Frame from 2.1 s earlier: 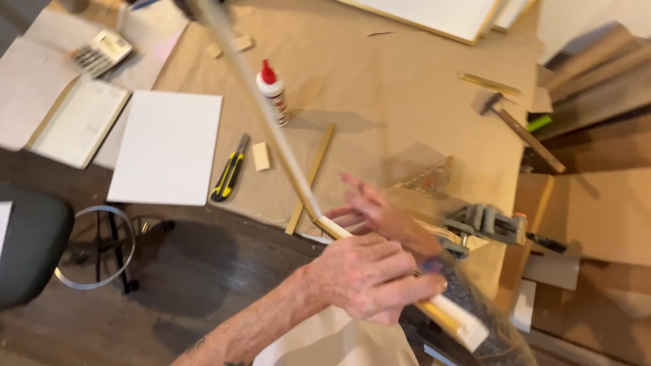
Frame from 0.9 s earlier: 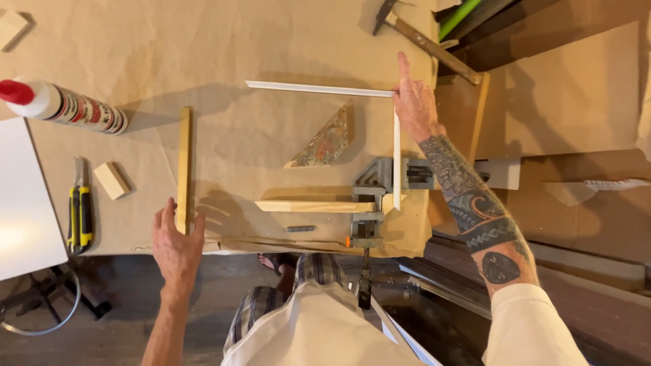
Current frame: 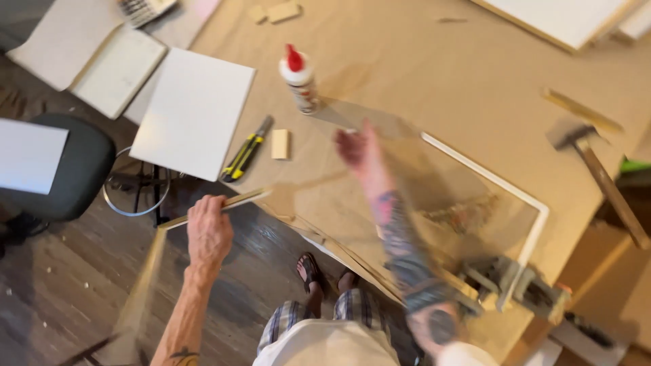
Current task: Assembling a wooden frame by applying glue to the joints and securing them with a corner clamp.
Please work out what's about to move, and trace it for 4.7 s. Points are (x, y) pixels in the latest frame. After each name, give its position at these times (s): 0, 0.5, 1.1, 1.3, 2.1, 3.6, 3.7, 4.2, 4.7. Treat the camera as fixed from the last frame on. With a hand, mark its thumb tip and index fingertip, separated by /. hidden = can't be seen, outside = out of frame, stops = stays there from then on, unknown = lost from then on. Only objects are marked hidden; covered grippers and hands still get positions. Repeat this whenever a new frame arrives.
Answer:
white glue bottle with red nozzle: (300, 83) (302, 90) (344, 254) (326, 264) (359, 274) (434, 308) (439, 305) (462, 280) (463, 272)
L-shaped white and gold frame half: (168, 225) (101, 326) (105, 296) (99, 297) (102, 297) (106, 309) (107, 309) (129, 307) (136, 333)
left hand: (223, 217)/(226, 203) (189, 274)/(178, 264) (215, 305)/(213, 284) (216, 313)/(212, 290) (221, 319)/(218, 292) (224, 345)/(226, 307) (226, 345)/(227, 306) (11, 320)/(103, 310) outside
right hand: (364, 119)/(351, 133) (289, 111)/(329, 79) (350, 269)/(404, 154) (342, 294)/(392, 155) (388, 293)/(435, 154) (528, 324)/(476, 208) (517, 334)/(508, 178) (527, 299)/(514, 172) (511, 278)/(487, 171)

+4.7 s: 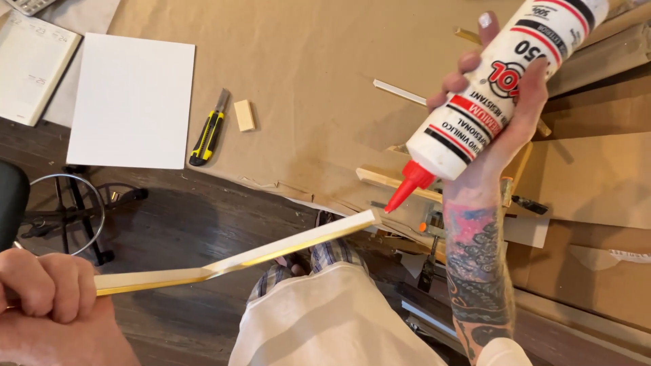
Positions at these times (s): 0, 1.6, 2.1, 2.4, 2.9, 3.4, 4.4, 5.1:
white glue bottle with red nozzle: (503, 86) (503, 105) (505, 101) (498, 88) (328, 28) (271, 23) (242, 19) (242, 19)
L-shaped white and gold frame half: (209, 271) (211, 275) (208, 278) (203, 276) (97, 316) (30, 337) (82, 269) (70, 295)
left hand: outside/(19, 325) outside/(25, 323) outside/(29, 327) outside/(29, 324) (100, 362)/(102, 323) (203, 231)/(176, 199) (249, 219)/(238, 185) (247, 234)/(238, 203)
right hand: (540, 73)/(491, 24) (522, 97)/(490, 35) (523, 94)/(495, 31) (503, 83)/(487, 24) (320, 47)/outside (274, 44)/(237, 42) (338, 173)/(312, 166) (354, 200)/(332, 202)

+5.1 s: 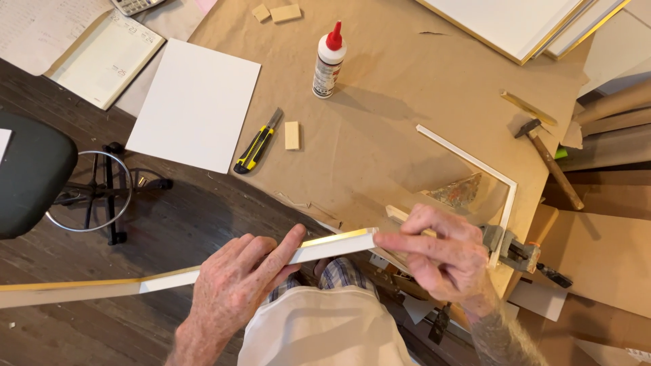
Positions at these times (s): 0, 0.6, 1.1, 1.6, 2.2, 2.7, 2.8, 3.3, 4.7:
L-shaped white and gold frame half: (140, 286) (143, 285) (143, 283) (141, 282) (140, 285) (142, 285) (144, 283) (143, 286) (263, 281)
left hand: (297, 257)/(298, 227) (301, 260)/(302, 229) (301, 260)/(302, 230) (300, 262)/(301, 231) (298, 264)/(299, 233) (300, 267)/(301, 233) (300, 266)/(301, 233) (299, 268)/(302, 235) outside/(51, 291)
right hand: (405, 246)/(387, 245) (416, 239)/(398, 236) (413, 235)/(395, 233) (405, 236)/(382, 229) (409, 239)/(387, 231) (420, 244)/(400, 237) (416, 246)/(397, 238) (419, 247)/(403, 254) (370, 179)/(376, 138)

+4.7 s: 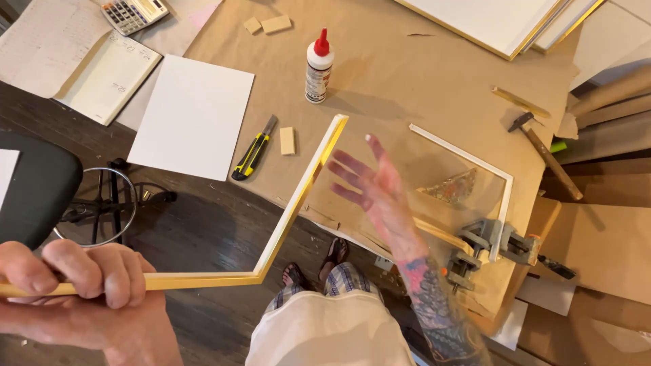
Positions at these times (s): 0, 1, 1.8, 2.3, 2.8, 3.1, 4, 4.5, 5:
L-shaped white and gold frame half: (258, 277) (193, 233) (151, 261) (153, 261) (153, 261) (153, 265) (146, 275) (141, 275) (138, 273)
left hand: outside/(56, 288) (311, 227)/(349, 193) (273, 235)/(320, 216) (275, 234)/(317, 217) (278, 236)/(318, 218) (281, 240)/(319, 222) (280, 243)/(319, 225) (281, 243)/(316, 224) (280, 243)/(312, 222)
right hand: (360, 175)/(365, 136) (348, 222)/(396, 151) (390, 233)/(374, 222) (387, 226)/(370, 217) (395, 235)/(371, 229) (399, 238)/(372, 235) (397, 253)/(375, 242) (397, 248)/(369, 239) (395, 248)/(371, 235)

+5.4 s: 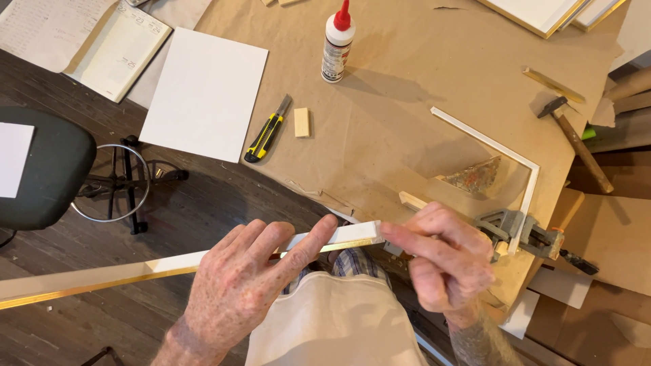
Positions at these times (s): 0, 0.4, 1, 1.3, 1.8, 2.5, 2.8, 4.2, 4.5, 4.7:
L-shaped white and gold frame half: (146, 269) (147, 270) (146, 271) (148, 275) (152, 283) (248, 295) (390, 352) (383, 180) stops
left hand: (291, 237)/(329, 218) (287, 237)/(326, 218) (284, 238)/(326, 221) (285, 241)/(326, 224) (289, 256)/(310, 237) (358, 326)/(375, 288) (397, 270)/(435, 231) (393, 157)/(390, 141) (425, 160)/(428, 141) (461, 168)/(461, 154)
right hand: (415, 236)/(387, 225) (407, 235)/(387, 222) (414, 246)/(387, 236) (414, 252)/(387, 239) (365, 261)/(353, 248) (357, 279)/(353, 262) (447, 266)/(489, 239) (474, 215)/(468, 188) (550, 219)/(565, 208) (537, 205)/(550, 193)

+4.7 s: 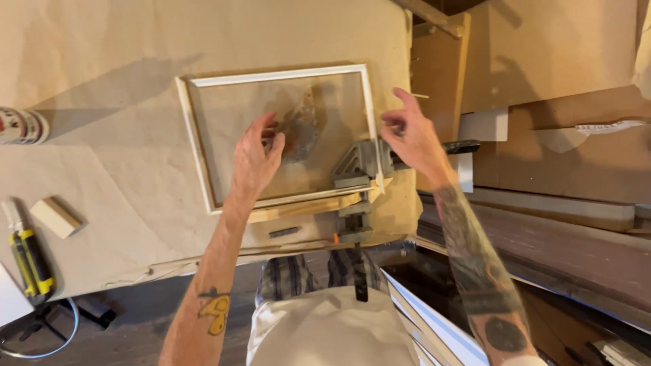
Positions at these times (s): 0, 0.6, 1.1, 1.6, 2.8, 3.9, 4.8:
L-shaped white and gold frame half: (363, 68) (366, 54) (368, 56) (369, 54) (371, 59) stops
L-shaped white and gold frame half: (213, 209) (213, 209) (213, 209) (213, 209) (221, 206) stops
paint-stained triangular plate: (301, 127) (358, 140) (370, 152) (369, 153) (367, 161) stops
bare wooden spacer strip: (305, 207) (305, 207) (305, 207) (305, 207) (327, 203) (319, 205) (317, 203)
left hand: (281, 135)/(273, 114) (348, 146)/(344, 122) (358, 156)/(357, 137) (353, 156)/(354, 140) (310, 215)/(321, 205) (368, 202)/(362, 209) (370, 205)/(361, 209)
right hand: (380, 130)/(391, 100) (379, 112)/(388, 79) (380, 110)/(387, 80) (382, 110)/(386, 81) (419, 169)/(422, 141) (362, 281)/(353, 277) (365, 281)/(346, 280)

